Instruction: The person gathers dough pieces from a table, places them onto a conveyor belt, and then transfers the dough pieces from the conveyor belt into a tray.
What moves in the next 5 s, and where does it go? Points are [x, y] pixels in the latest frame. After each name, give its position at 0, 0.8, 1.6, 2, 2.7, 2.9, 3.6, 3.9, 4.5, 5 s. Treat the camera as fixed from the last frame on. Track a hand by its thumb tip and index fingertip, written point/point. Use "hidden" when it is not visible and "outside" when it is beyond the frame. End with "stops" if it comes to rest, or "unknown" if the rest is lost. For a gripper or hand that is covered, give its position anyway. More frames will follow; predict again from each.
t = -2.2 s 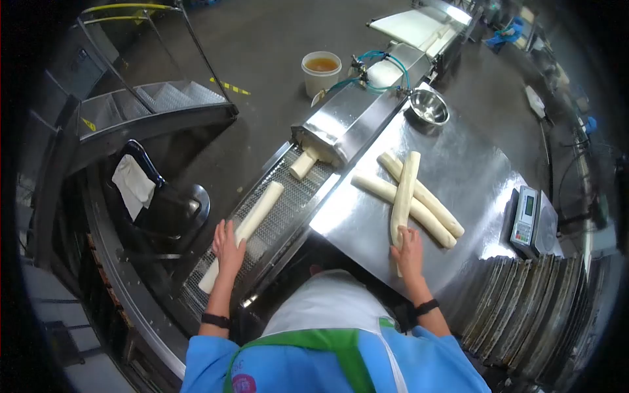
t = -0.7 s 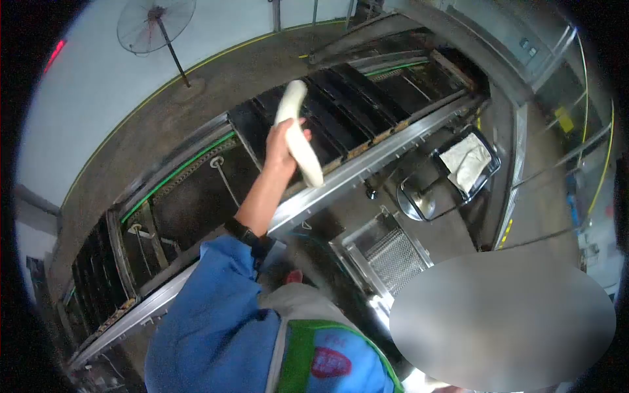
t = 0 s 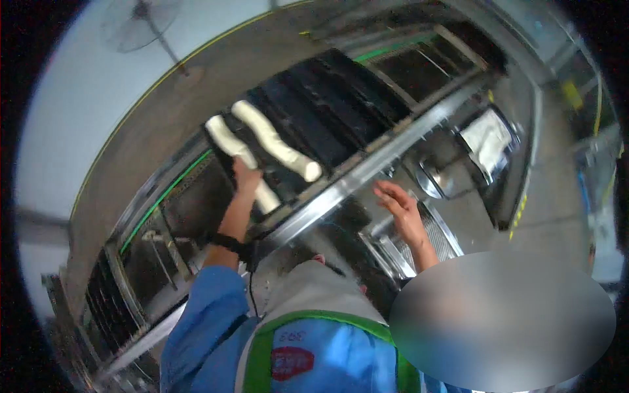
long dough log: [244, 163] [217, 176] stops
long dough log: hidden [463, 294] [327, 255] [205, 192] [146, 222] stops
long dough log: hidden outside [461, 242] [254, 139] [195, 183] [191, 188] [137, 239] [97, 270] stops
long dough log: hidden [477, 330] [477, 330] [477, 330] [487, 302] [492, 283] [189, 197] [181, 209] [149, 229] [134, 250]
long dough log: hidden hidden hidden hidden hidden hidden hidden hidden [451, 350] [463, 355]
left hand: [258, 170]/[240, 157] [442, 286]/[454, 274] [294, 134]/[310, 117] [245, 179]/[227, 168] [216, 190]/[209, 170] [218, 189]/[201, 173] [185, 232]/[174, 219] [177, 195]/[164, 182] [145, 213]/[148, 206] [146, 244]/[140, 243]
right hand: [388, 199]/[383, 184] outside [461, 297]/[469, 266] [386, 219]/[392, 183] [466, 274]/[475, 262] [510, 287]/[534, 273] [260, 270]/[237, 250] [346, 266]/[341, 255] [368, 270]/[372, 256] [430, 303]/[435, 294]

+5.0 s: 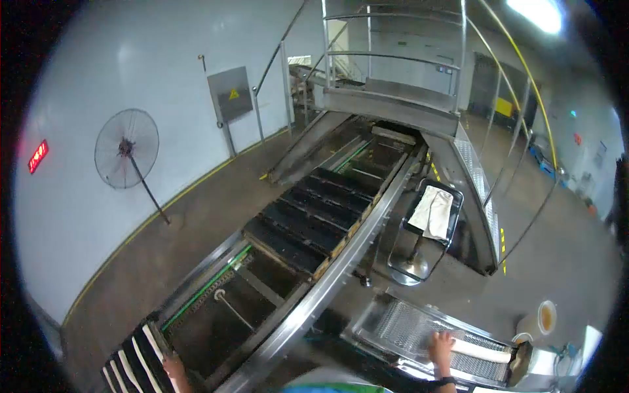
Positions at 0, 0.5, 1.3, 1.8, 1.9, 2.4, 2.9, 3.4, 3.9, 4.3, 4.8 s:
long dough log: [472, 350] [511, 353] outside outside outside outside outside hidden outside outside hidden
long dough log: hidden hidden [523, 359] [523, 359] [523, 359] [523, 359] [505, 356] [474, 345] [439, 335] [425, 334] [386, 277]
left hand: [175, 351]/[167, 352] [268, 299]/[267, 291] [361, 301]/[361, 292] [366, 324]/[366, 316] [370, 322]/[370, 314] [417, 322]/[420, 314] [454, 351]/[464, 335] [431, 345]/[439, 331] [409, 339]/[414, 327] [410, 339]/[410, 327] [381, 273]/[376, 267]
right hand: [434, 343]/[434, 334] [521, 363]/[529, 360] outside outside outside unknown

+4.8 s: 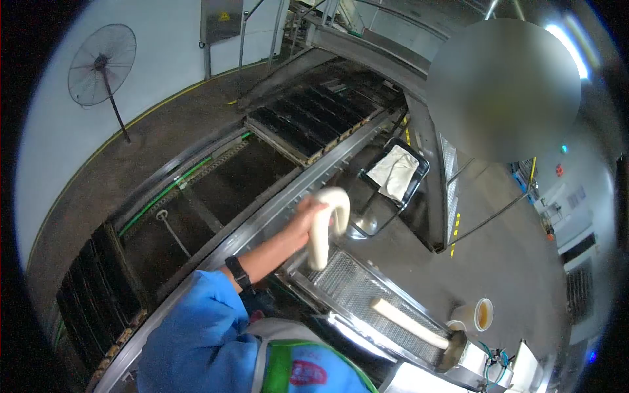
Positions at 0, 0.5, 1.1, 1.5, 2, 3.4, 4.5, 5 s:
long dough log: hidden hidden [375, 271] [197, 152] [197, 152] [215, 160] [119, 250] [119, 250]
long dough log: [329, 208] [257, 143] [257, 143] [257, 143] [199, 186] [181, 187] [171, 210] [210, 171]
long dough log: [410, 323] [410, 323] [410, 323] [410, 323] [336, 262] [244, 151] stops
long dough log: hidden hidden hidden [406, 334] [406, 334] [397, 280] [244, 171] [244, 171]
long dough log: hidden hidden hidden hidden hidden [448, 314] hidden [429, 275]
left hand: [325, 204]/[322, 199] [274, 159]/[269, 159] [248, 219]/[250, 209] [199, 240]/[198, 226] [207, 202]/[208, 192] [223, 184]/[217, 178] [171, 210]/[168, 202] [204, 182]/[199, 170]
right hand: [435, 363]/[449, 360] [428, 365]/[441, 362] [403, 313]/[411, 294] [317, 218]/[323, 198] [352, 273]/[355, 265] [401, 289]/[408, 276] [349, 159]/[351, 148] [403, 269]/[405, 258]

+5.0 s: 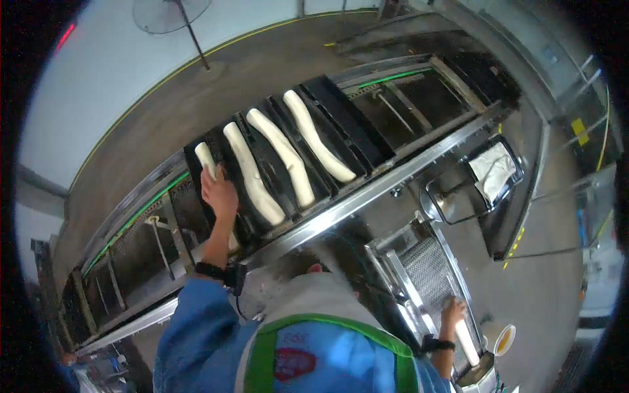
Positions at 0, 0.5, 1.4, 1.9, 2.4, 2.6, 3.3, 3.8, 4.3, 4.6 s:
long dough log: [216, 192] [105, 262] [105, 262] [105, 262] [105, 262] [105, 262] [105, 262] hidden hidden hidden
long dough log: [314, 140] [305, 136] [240, 176] [171, 223] [171, 223] [171, 223] [171, 223] hidden hidden hidden
long dough log: [463, 334] [510, 285] [274, 153] [249, 174] [215, 194] [198, 197] [181, 242] hidden hidden hidden
long dough log: hidden hidden [430, 378] [430, 378] [430, 378] [430, 378] [452, 349] outside outside outside
left hand: [226, 182]/[220, 167] [342, 169]/[336, 170] [261, 152]/[255, 143] [238, 140]/[215, 127] [228, 196]/[214, 185] [231, 237]/[215, 217] [309, 230]/[312, 209] [390, 287]/[401, 277] [417, 329]/[428, 324] [410, 327]/[420, 321]
right hand: [446, 309]/[453, 297] [543, 294]/[557, 283] [395, 292]/[400, 282] [395, 306]/[394, 300] [392, 288]/[392, 282] [389, 287]/[388, 280] [414, 292]/[420, 280] [464, 378]/[480, 375] outside outside

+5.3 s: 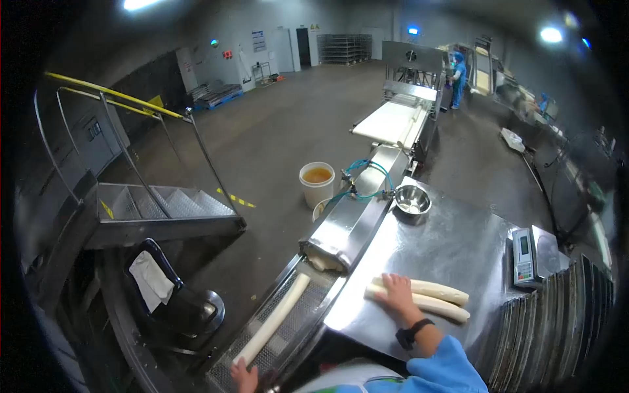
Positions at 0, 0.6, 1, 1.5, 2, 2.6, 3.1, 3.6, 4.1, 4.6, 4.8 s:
long dough log: [423, 288] [398, 296] stops
long dough log: [418, 302] [409, 311] [384, 305] [366, 333] [366, 333] hidden hidden hidden hidden hidden hidden
long dough log: [273, 320] [252, 344] [242, 364] [230, 386] outside outside outside hidden hidden hidden hidden
long dough log: hidden [308, 280] [308, 280] [308, 280] [308, 280] [283, 309] [260, 331] [285, 307] [306, 320] [123, 370] hidden
left hand: [258, 370]/[246, 360] [242, 375]/[229, 366] [236, 389]/[225, 385] outside unknown
right hand: [378, 295]/[386, 276] [400, 295]/[411, 274] [407, 281]/[418, 264] [414, 292]/[425, 276] unknown

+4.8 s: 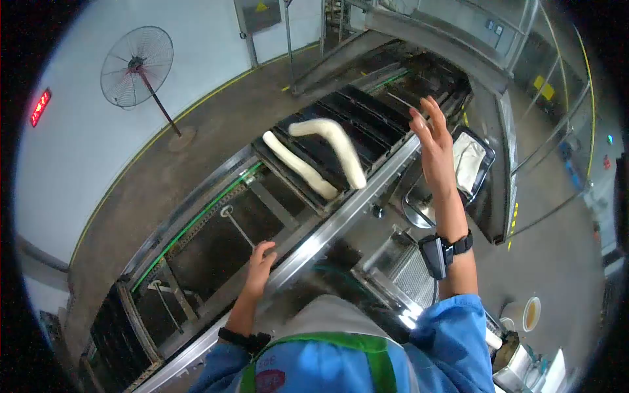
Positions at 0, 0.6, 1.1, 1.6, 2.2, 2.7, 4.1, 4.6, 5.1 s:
long dough log: hidden outside outside [434, 250] [143, 295] stops
long dough log: [488, 324] [488, 324] [470, 299] [341, 236] [230, 216] [212, 237] [117, 301] stops
long dough log: hidden [488, 340] [488, 340] [488, 340] [488, 340] [465, 308] [196, 245] [186, 258] [165, 278]
left hand: [275, 255]/[274, 245] [426, 284]/[434, 272] [445, 298]/[448, 288] [307, 205]/[315, 188] [256, 220]/[236, 209] [238, 248]/[229, 237] [197, 235]/[181, 224] [186, 245]/[172, 237] [181, 304]/[180, 302]
right hand: [417, 125]/[425, 106] outside outside [441, 298]/[439, 267] [455, 300]/[464, 286] [477, 322]/[486, 313] [334, 260]/[329, 252] [363, 271]/[360, 271] [386, 272]/[389, 262]

